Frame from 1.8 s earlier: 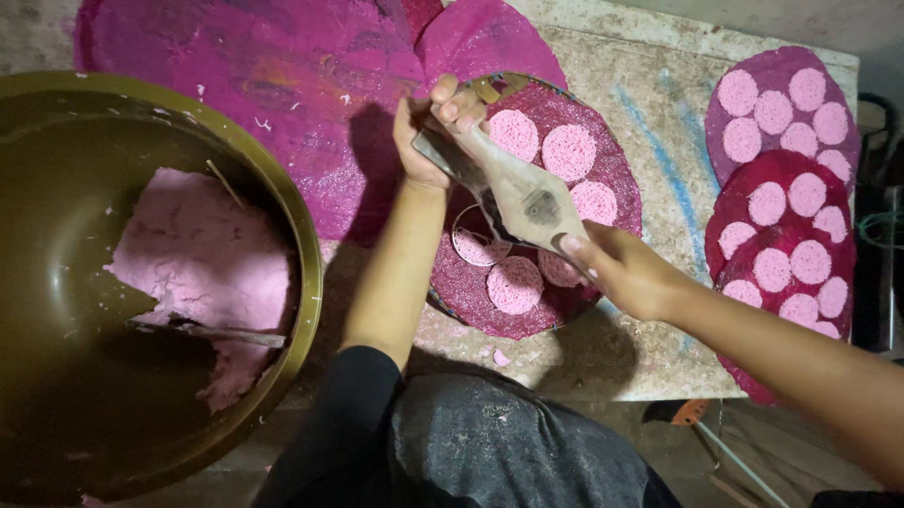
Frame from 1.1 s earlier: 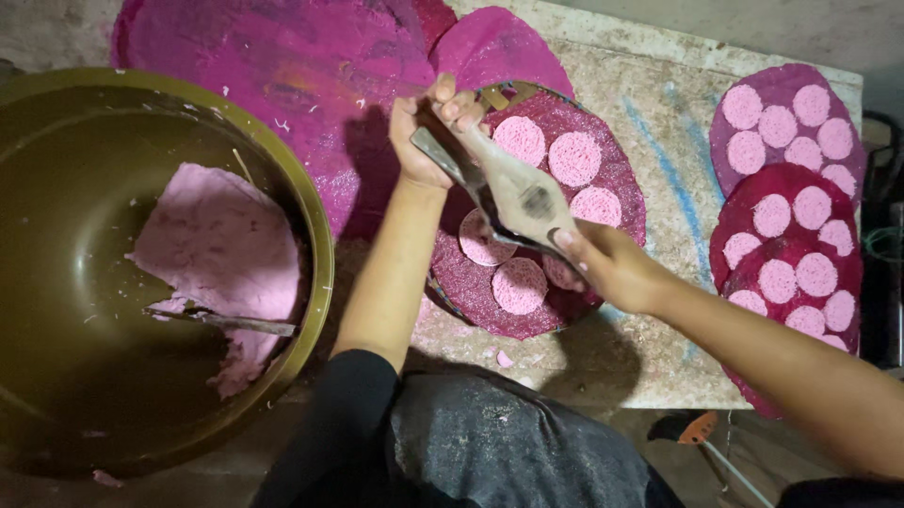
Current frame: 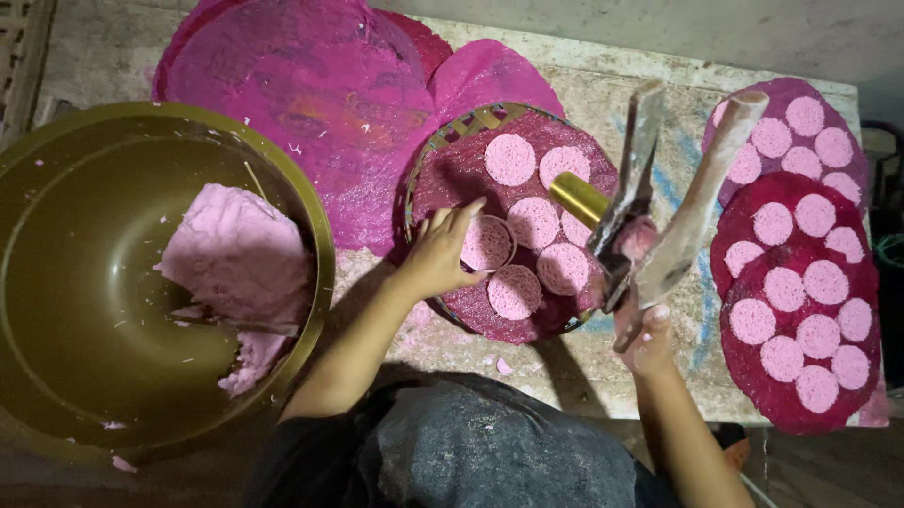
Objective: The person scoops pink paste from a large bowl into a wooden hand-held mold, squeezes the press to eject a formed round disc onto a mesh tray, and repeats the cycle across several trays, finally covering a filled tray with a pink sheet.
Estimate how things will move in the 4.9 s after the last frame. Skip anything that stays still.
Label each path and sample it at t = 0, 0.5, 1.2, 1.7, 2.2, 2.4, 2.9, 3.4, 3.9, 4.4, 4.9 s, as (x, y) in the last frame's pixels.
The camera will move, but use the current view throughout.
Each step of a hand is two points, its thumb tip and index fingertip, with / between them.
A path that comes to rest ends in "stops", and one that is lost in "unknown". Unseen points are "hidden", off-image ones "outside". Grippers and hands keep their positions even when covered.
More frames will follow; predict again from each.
wooden hand press with brass cylinder: (653, 219) (662, 222) (469, 153) (477, 151) (462, 158) (471, 141) (458, 134) (628, 167) (561, 140) (318, 147) (324, 152)
small ring mold: (487, 243) (463, 186) (461, 190) (461, 190) (461, 190) (461, 190) (461, 190) (467, 186) (432, 272) (368, 342) (371, 344)
left hand: (483, 279)/(481, 198) (471, 217)/(448, 136) (343, 77)/(382, 95) (376, 91)/(399, 107) (359, 83)/(383, 104) (366, 71)/(390, 91) (356, 69)/(395, 69) (485, 207)/(448, 142) (447, 298)/(403, 225) (392, 355)/(359, 306) (425, 224)/(414, 199)
right hand: (666, 313)/(627, 254) (667, 314)/(631, 263) (524, 164)/(539, 204) (525, 169)/(542, 178) (510, 175)/(517, 192) (516, 161)/(530, 164) (511, 168)/(521, 177) (648, 241)/(603, 245) (568, 224)/(554, 213) (329, 192)/(337, 170) (639, 209)/(645, 196)

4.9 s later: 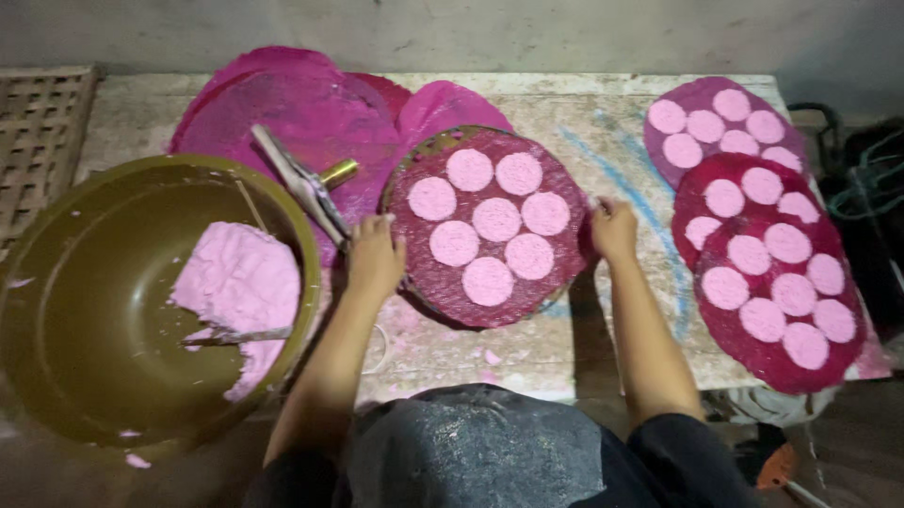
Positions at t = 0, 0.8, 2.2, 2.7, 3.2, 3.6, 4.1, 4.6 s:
dark red mesh sheet with pink discs: (492, 226) (489, 224) (661, 143) (661, 151) stops
round woven bamboo tray: (484, 223) (484, 223) (484, 223) (484, 227) (569, 177) (575, 224) (546, 262) (531, 268)
bright pink mesh sheet: (451, 113) (451, 113) (451, 113) (451, 113) (451, 113) (451, 113) (451, 113) (438, 172)
left hand: (402, 234)/(390, 214) (401, 207)/(387, 188) (607, 90)/(588, 70) (387, 172)/(369, 151) (450, 219)/(438, 215) (465, 232)/(454, 207) (426, 229)/(427, 222) (419, 287)/(419, 255)
right hand: (592, 198)/(596, 187) (587, 193)/(594, 188) (785, 87)/(790, 86) (583, 248)/(568, 239) (645, 251)/(648, 232) (651, 304)/(655, 283) (630, 320)/(632, 302) (617, 315)/(613, 297)

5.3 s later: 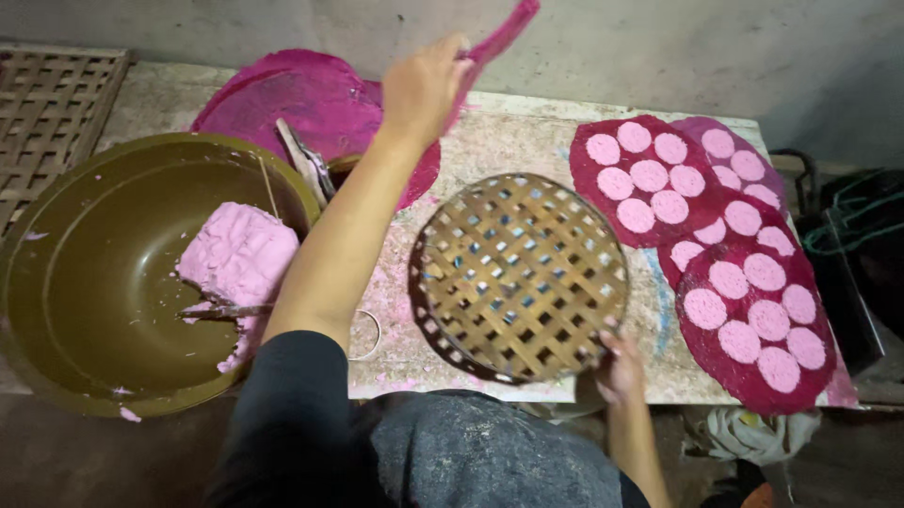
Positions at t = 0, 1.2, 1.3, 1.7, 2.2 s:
bright pink mesh sheet: (487, 54) (503, 262) (508, 260) (506, 265) (517, 255)
left hand: (473, 60)/(465, 50) (469, 278)/(465, 238) (444, 259)/(434, 219) (434, 262)/(421, 246) (436, 273)/(432, 256)
right hand: (602, 325)/(604, 306) (506, 283)/(520, 242) (516, 279)/(531, 239) (570, 268)/(597, 250) (567, 261)/(573, 253)

